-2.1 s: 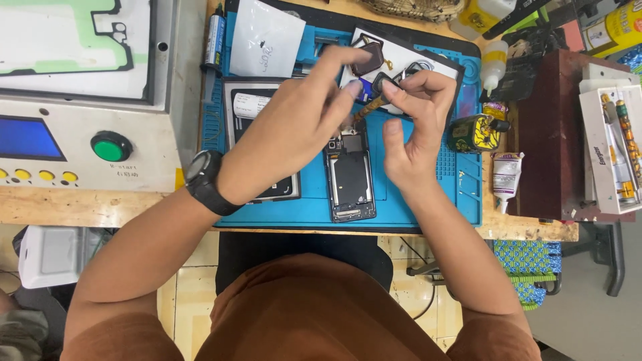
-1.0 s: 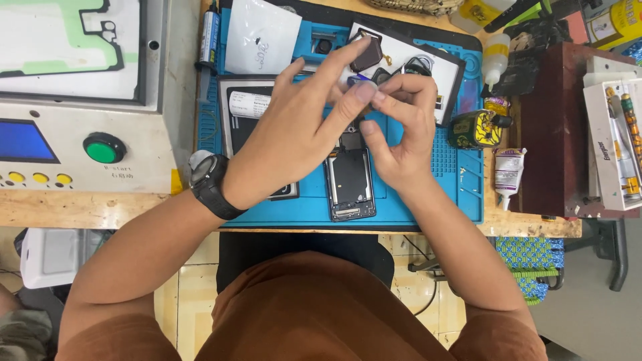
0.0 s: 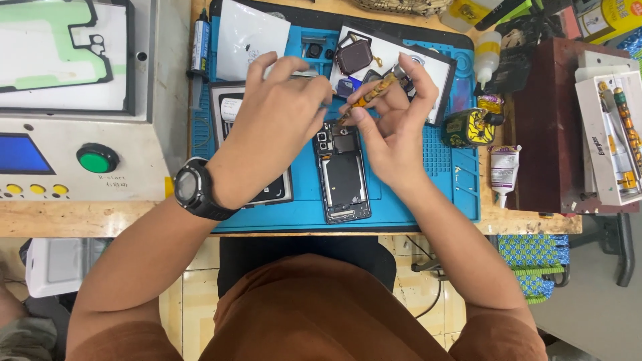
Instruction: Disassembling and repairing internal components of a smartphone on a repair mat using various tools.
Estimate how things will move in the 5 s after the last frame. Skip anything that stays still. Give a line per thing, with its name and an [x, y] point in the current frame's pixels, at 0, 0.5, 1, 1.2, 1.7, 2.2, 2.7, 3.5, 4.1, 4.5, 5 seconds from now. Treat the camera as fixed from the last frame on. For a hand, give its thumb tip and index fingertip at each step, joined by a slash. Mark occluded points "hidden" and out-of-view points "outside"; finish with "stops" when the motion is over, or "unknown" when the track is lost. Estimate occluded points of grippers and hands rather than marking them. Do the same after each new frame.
orange patterned precision screwdriver: [371, 95] [384, 87] [368, 93] [368, 93] [366, 98] [364, 99] [342, 116] [353, 103] [377, 92] [375, 90] [362, 93]
left hand: [321, 107]/[317, 107] [320, 111]/[324, 123] [334, 113]/[326, 125] [332, 108]/[326, 121] [311, 113]/[323, 107] [321, 107]/[326, 103] [320, 106]/[329, 92] [317, 111]/[326, 96] [327, 127]/[321, 129] [325, 112]/[326, 120] [273, 159]/[262, 165]
right hand: [356, 109]/[398, 64] [364, 100]/[414, 54] [353, 108]/[388, 66] [351, 109]/[387, 68] [348, 113]/[386, 75] [346, 114]/[384, 75] [340, 125]/[351, 105] [345, 119]/[364, 86] [367, 106]/[398, 66] [364, 104]/[396, 64] [349, 108]/[379, 74]

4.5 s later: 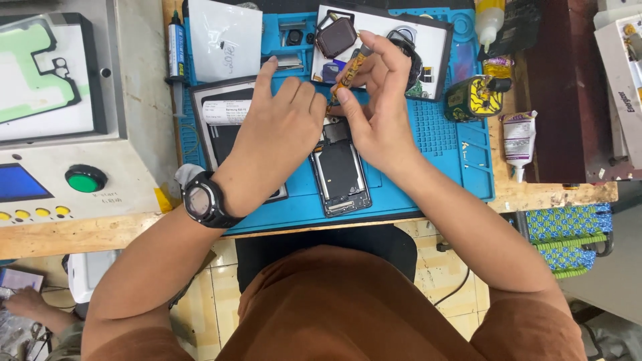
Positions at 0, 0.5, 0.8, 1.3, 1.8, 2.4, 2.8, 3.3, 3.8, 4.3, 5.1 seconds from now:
orange patterned precision screwdriver: [348, 74] [334, 79] [326, 82] [295, 98] [304, 100] [307, 96] [308, 97] [304, 97] [302, 100] [309, 99] [396, 64]
left hand: [307, 103]/[309, 111] [254, 159]/[243, 167] [241, 145]/[224, 165] [296, 114]/[297, 43] [307, 112]/[309, 110] [322, 122]/[325, 48] [303, 115]/[300, 14] [281, 101]/[285, 17] [272, 107]/[296, 31] [272, 106]/[304, 34] [285, 112]/[284, 124]
right hand: [340, 90]/[366, 42] [325, 96]/[347, 56] [319, 99]/[340, 61] [318, 128]/[300, 81] [322, 123]/[306, 83] [328, 110]/[319, 75] [325, 107]/[318, 71] [320, 103]/[314, 73] [315, 105]/[313, 79] [315, 104]/[318, 78] [393, 62]/[437, 9]

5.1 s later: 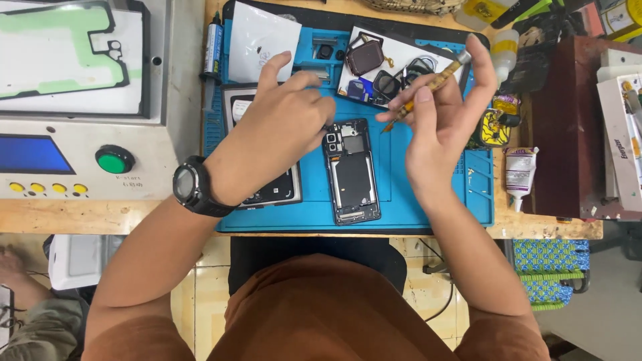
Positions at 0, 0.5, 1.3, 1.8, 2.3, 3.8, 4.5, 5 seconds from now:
orange patterned precision screwdriver: [429, 88] [403, 127] [384, 144] [382, 146] [401, 139] [394, 146] stops
left hand: [312, 119]/[310, 130] [314, 119]/[310, 133] [321, 100]/[320, 116] [329, 98]/[324, 115] [260, 148]/[279, 156] [363, 189]/[362, 181] [359, 203]/[360, 183] [361, 186]/[366, 178]
right hand: [427, 86]/[474, 45] [377, 124]/[373, 106] [369, 156]/[372, 139] [370, 154]/[381, 145] [387, 146]/[389, 131] [384, 151]/[395, 145] [385, 150]/[400, 144] [383, 150]/[400, 143]

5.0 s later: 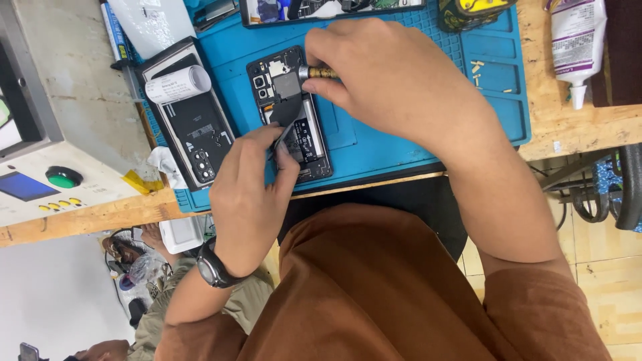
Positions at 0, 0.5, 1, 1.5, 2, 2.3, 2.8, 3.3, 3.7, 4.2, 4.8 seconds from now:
orange patterned precision screwdriver: [321, 72] [317, 149] [318, 161] [316, 162] [327, 155] [318, 82] [302, 70] [292, 81] [356, 32] [436, 112] [316, 91]
black motherboard cover with charging coil sheet: [287, 103] [284, 107] [279, 108] [285, 107] [286, 106] [293, 102] [293, 102] [291, 96] [352, 83] [406, 121] [366, 148]
left hand: [280, 146]/[277, 136] [257, 122]/[282, 77] [245, 128]/[277, 73] [273, 114]/[281, 89] [245, 152]/[262, 98] [250, 153]/[263, 98] [251, 111]/[250, 88] [241, 109]/[245, 85] [274, 114]/[234, 88] [274, 134]/[274, 122] [305, 177]/[290, 151]
right hand: [311, 87]/[330, 68] [319, 123]/[306, 120] [323, 137]/[301, 122] [321, 142]/[312, 143] [316, 147]/[296, 123] [302, 99]/[271, 59] [291, 85]/[266, 59] [276, 81]/[265, 76] [323, 54]/[324, 29] [433, 113]/[398, 94] [292, 104]/[298, 89]

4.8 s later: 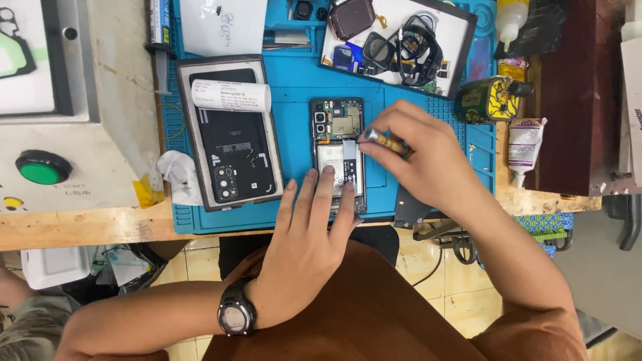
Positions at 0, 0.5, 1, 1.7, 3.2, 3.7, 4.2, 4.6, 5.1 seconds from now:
orange patterned precision screwdriver: [390, 143] [369, 128] [356, 131] [354, 125] [352, 100] [416, 116] [401, 106] [393, 114] [395, 125]
opened smartphone body: [338, 157] [338, 157] [338, 157] [338, 157] [337, 142] [345, 147] [339, 144] stops
left hand: [356, 214]/[350, 189] [352, 206]/[350, 168] [357, 212]/[351, 156] [345, 198]/[349, 159] [339, 215]/[373, 166] [350, 210]/[384, 161] [348, 209]/[377, 163] stops
right hand: [362, 148]/[369, 137] [343, 131]/[351, 124] [338, 135]/[341, 126] [331, 129]/[337, 123] [346, 98]/[341, 93] [391, 118]/[392, 104] [385, 110]/[384, 104] [391, 108]/[382, 107] [409, 110]/[386, 110]

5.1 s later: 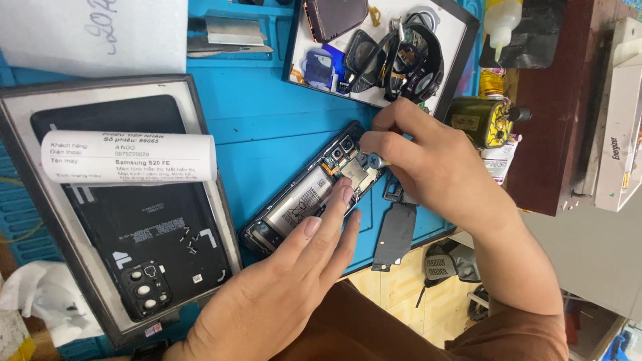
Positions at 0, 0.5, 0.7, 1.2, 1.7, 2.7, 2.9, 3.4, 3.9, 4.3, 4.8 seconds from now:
orange patterned precision screwdriver: [378, 160] [381, 164] [386, 160] [410, 211] [411, 207] [389, 210] [402, 206] [397, 206] [388, 207] [415, 200] [429, 183]
left hand: [340, 283]/[363, 216] [338, 282]/[363, 214] [341, 285]/[363, 216] [351, 263]/[360, 208] [354, 263]/[355, 206] [359, 259]/[358, 205] [360, 263]/[360, 208] [358, 257]/[359, 205] [360, 254]/[359, 206] [358, 256]/[359, 204] [359, 292]/[355, 241]
right hand: [393, 139]/[369, 144] [397, 138]/[368, 142] [397, 135]/[374, 147] [392, 196]/[385, 174] [392, 192]/[386, 169] [375, 192]/[383, 180] [386, 188]/[383, 170] [379, 188]/[377, 168] [375, 188]/[379, 175] [402, 180]/[390, 172] [398, 166]/[399, 160]

